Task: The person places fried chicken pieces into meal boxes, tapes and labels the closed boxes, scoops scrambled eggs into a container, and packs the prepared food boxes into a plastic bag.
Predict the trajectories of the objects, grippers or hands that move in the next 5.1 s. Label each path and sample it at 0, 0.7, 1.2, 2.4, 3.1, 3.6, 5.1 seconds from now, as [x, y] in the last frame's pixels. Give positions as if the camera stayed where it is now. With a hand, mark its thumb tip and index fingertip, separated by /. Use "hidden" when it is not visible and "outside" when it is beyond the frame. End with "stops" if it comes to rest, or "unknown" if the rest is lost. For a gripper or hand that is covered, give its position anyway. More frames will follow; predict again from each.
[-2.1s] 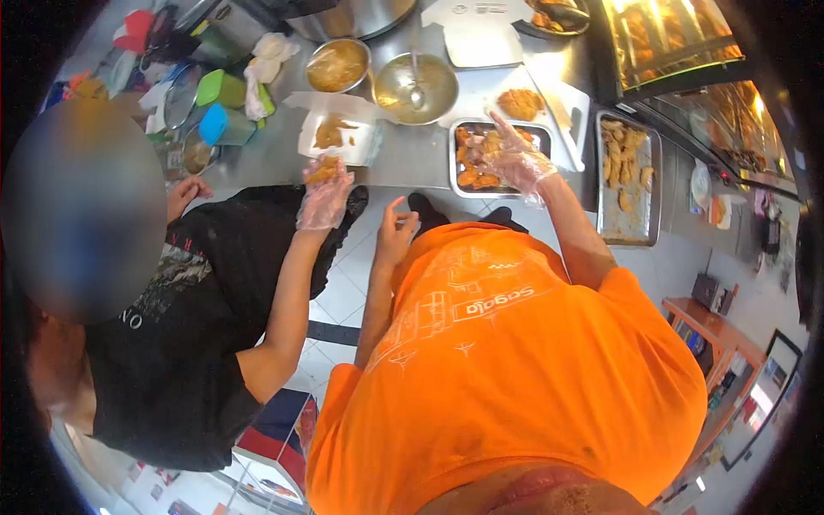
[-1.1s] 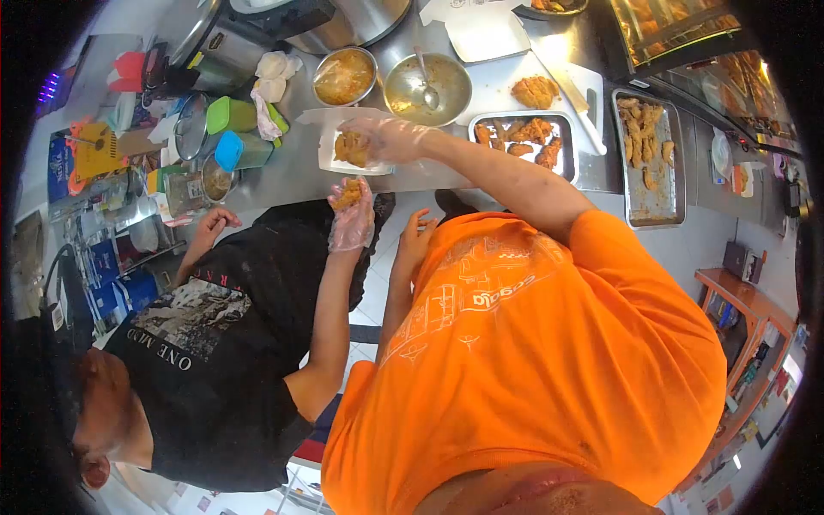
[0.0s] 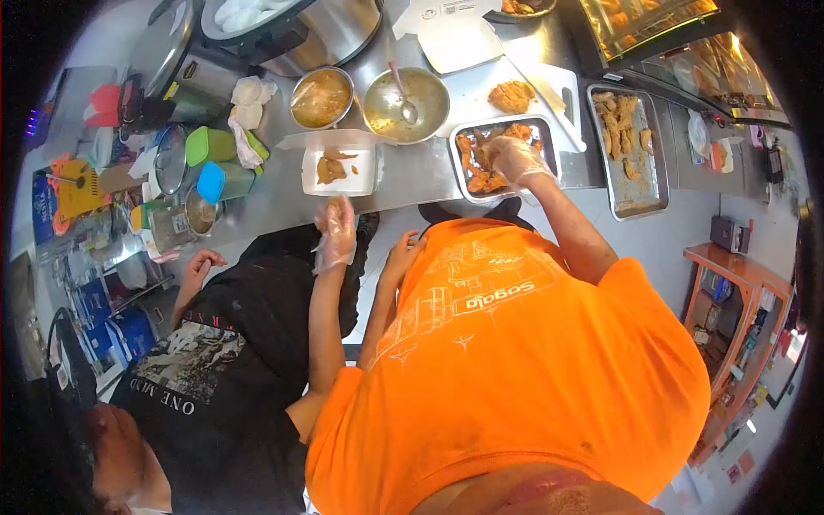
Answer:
fried chicken piece: hidden hidden hidden [620, 144] [418, 162] [393, 157] [372, 174]
left hand: [421, 238]/[414, 230] [399, 249]/[391, 241] [421, 242]/[416, 233] [471, 225]/[464, 219] [385, 211]/[370, 206] [320, 196]/[318, 195] [337, 222]/[331, 219]
right hand: [499, 156]/[492, 156] [405, 176]/[398, 173] [481, 151]/[485, 132] [654, 149]/[649, 145] [426, 155]/[411, 158] [388, 150]/[377, 150] [359, 169]/[347, 170]

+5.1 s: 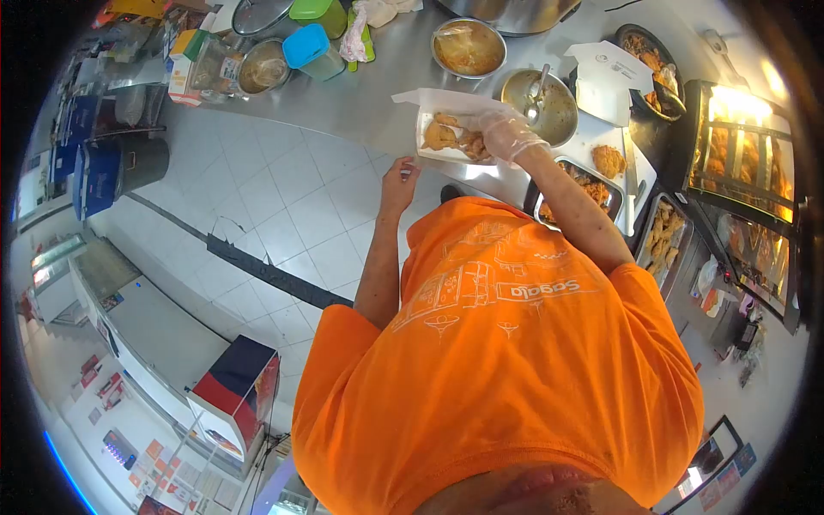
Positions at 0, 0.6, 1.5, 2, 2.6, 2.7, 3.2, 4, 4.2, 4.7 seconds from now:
fried chicken strip: hidden hidden hidden hidden hidden hidden [661, 253] [600, 196] [536, 161] [478, 112]
left hand: [419, 166]/[411, 159] [436, 186]/[429, 178] [473, 215]/[460, 205] [465, 236]/[459, 234] [469, 241]/[464, 233] [476, 239]/[470, 235] [477, 233]/[471, 229] [456, 236]/[447, 232] [439, 222]/[434, 218] [384, 233]/[380, 231]
right hand: [482, 136]/[467, 128] [569, 164]/[564, 155] [679, 253]/[670, 263] [679, 249]/[654, 249] [679, 275]/[679, 274] [676, 284]/[677, 280] [660, 256]/[661, 259] [607, 203]/[597, 197] [547, 168]/[539, 162] [487, 123]/[486, 115]

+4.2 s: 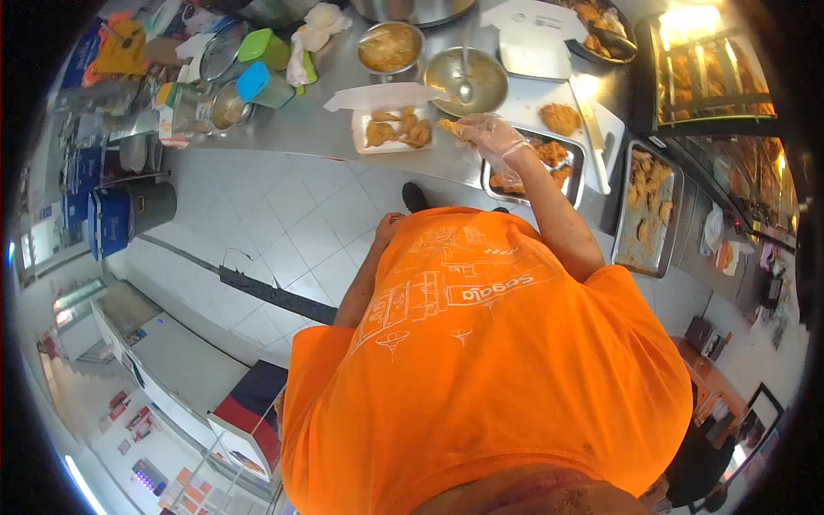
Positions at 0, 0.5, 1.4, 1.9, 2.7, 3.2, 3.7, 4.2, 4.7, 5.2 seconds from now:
fried chicken strip: [452, 127] [389, 98] hidden hidden hidden hidden hidden hidden hidden hidden
left hand: [401, 215]/[399, 214] [358, 236]/[356, 236] [348, 213]/[349, 212] [337, 171]/[340, 171] [353, 153]/[350, 143] stops
right hand: [462, 130]/[459, 128] [396, 105]/[401, 100] [399, 119]/[411, 123] [406, 99]/[405, 102] [395, 128]/[389, 123] [416, 108]/[415, 108] [409, 124]/[411, 122] [377, 113]/[385, 109] [374, 138]/[380, 131] [390, 127]/[398, 119]

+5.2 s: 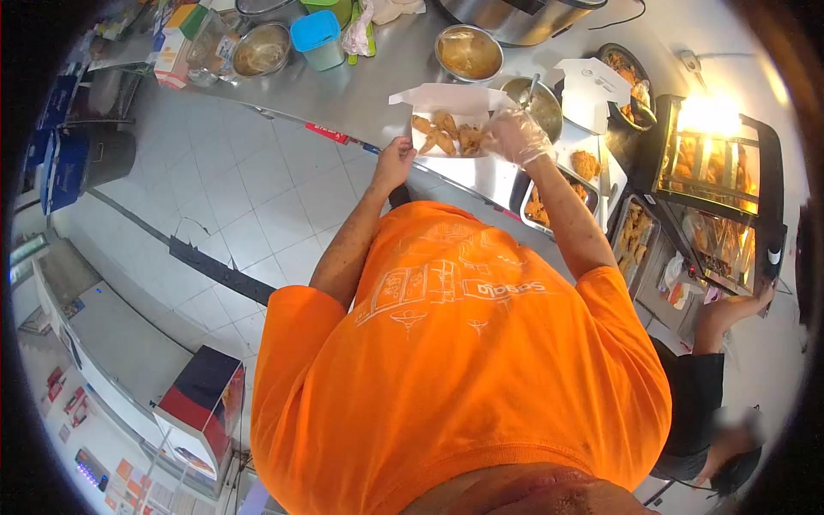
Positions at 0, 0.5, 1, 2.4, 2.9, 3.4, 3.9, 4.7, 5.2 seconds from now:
left hand: [414, 151]/[409, 142] [414, 150]/[409, 140] [414, 150]/[409, 142] [415, 149]/[409, 141] [415, 148]/[410, 139] [416, 147]/[410, 137] [416, 148]/[410, 138] [459, 159]/[459, 151] [451, 144]/[447, 145]
right hand: [484, 142]/[489, 135] [444, 128]/[449, 127] [452, 126]/[448, 123] [512, 112]/[504, 115] [469, 133]/[471, 132] [464, 134]/[461, 121] [461, 138]/[465, 135] [549, 171]/[546, 167] [483, 164]/[490, 155]

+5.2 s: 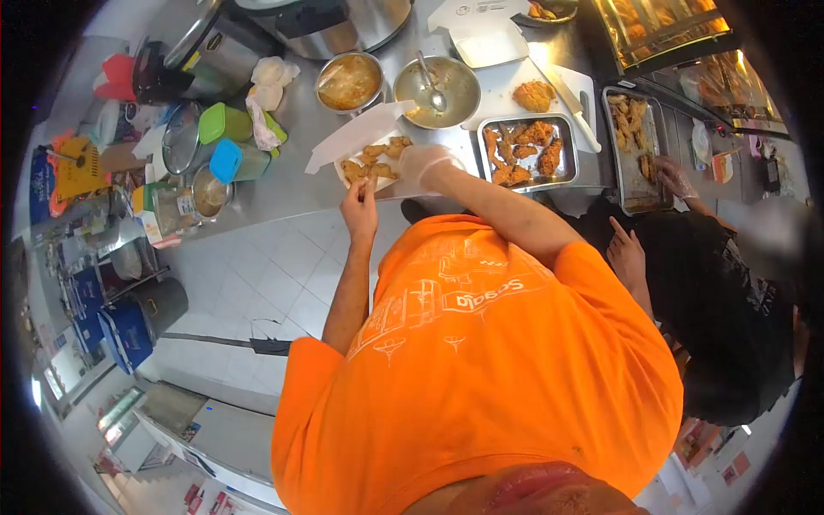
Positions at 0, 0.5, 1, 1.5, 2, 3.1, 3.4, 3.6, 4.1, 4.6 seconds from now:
small fried chicken piece: hidden hidden [631, 146] [615, 116] [411, 114] hidden hidden hidden hidden hidden
left hand: [369, 183]/[370, 184] [376, 221]/[377, 222] [396, 208]/[398, 211] [386, 247]/[387, 249] [353, 247]/[353, 247] [385, 207]/[387, 191] [435, 180]/[459, 165] [498, 163]/[517, 151] [612, 91]/[590, 87] [633, 131]/[615, 97]
right hand: [397, 187]/[406, 170] [558, 121]/[558, 114] [638, 147]/[641, 146] [603, 112]/[610, 105] [405, 132]/[415, 117] [382, 107]/[398, 97] [486, 129]/[493, 129] [517, 139]/[522, 132] [591, 116]/[596, 102] [604, 101]/[600, 95]

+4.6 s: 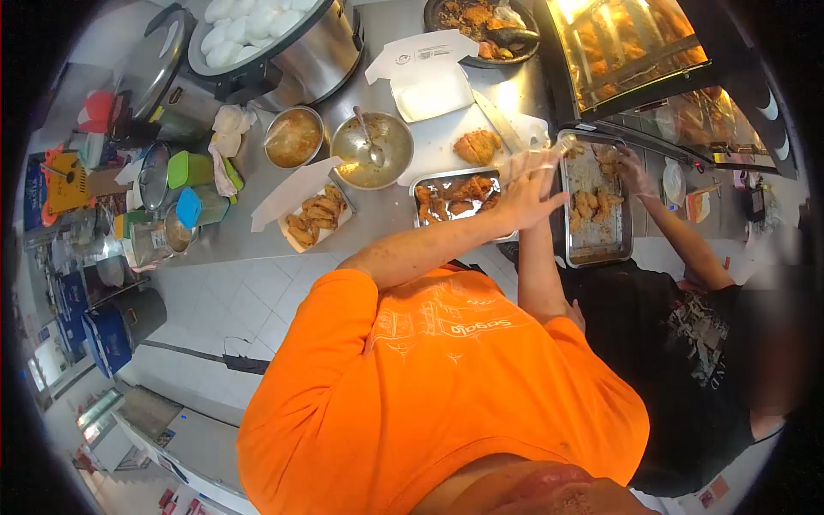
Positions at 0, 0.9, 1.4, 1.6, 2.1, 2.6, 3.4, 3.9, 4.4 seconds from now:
orange and white takeaway box: [313, 211] [310, 214] [308, 212] [308, 212] [308, 212] [311, 215] [304, 253] [469, 352] [557, 406]
blue and white takeaway box: [427, 81] [427, 81] [427, 81] [427, 81] [427, 81] [422, 82] [455, 332] [511, 429] [604, 429]
breaded chicken fillet: [476, 147] [476, 147] [476, 147] [476, 147] [476, 147] [444, 82] [465, 317] [507, 413] [591, 417]
left hand: [563, 197]/[549, 157] [324, 239]/[331, 235] [321, 238]/[325, 236] [464, 220]/[472, 210] [469, 128]/[475, 135] [281, 242]/[277, 244] [266, 264]/[274, 259] [447, 358]/[448, 351] [568, 399]/[568, 392]
right hand: [537, 161]/[537, 151] [440, 94]/[448, 91] [472, 152]/[476, 147] [478, 132]/[478, 124] [511, 99]/[512, 101] [469, 68]/[469, 73] [487, 353]/[475, 351] [519, 450]/[512, 443] [598, 447]/[592, 442]

